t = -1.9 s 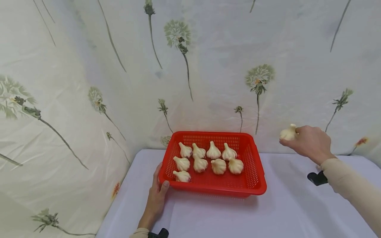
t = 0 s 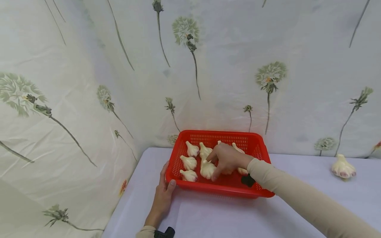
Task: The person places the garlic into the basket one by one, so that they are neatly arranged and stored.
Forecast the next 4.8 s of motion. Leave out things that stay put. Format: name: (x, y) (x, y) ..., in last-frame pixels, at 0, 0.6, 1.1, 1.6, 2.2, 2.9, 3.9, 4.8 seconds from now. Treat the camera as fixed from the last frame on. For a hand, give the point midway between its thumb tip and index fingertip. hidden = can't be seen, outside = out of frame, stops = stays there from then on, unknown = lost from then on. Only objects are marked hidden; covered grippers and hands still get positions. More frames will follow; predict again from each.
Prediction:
white garlic bulb: (208, 170) (207, 177) (210, 178) stops
right hand: (214, 170) (213, 176) (218, 176) (219, 176) (224, 166) (298, 143) (347, 169) (347, 171)

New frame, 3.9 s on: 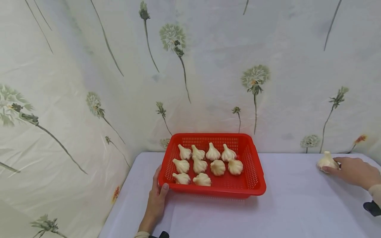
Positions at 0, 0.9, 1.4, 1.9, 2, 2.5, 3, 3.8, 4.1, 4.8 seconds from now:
white garlic bulb: (327, 163) (327, 165) (327, 165) (321, 156) (315, 152) (279, 143) (248, 149) (215, 165) (216, 172) (217, 179)
right hand: (331, 164) (331, 166) (331, 168) (325, 159) (320, 156) (285, 145) (255, 150) (222, 162) (223, 168) (224, 176)

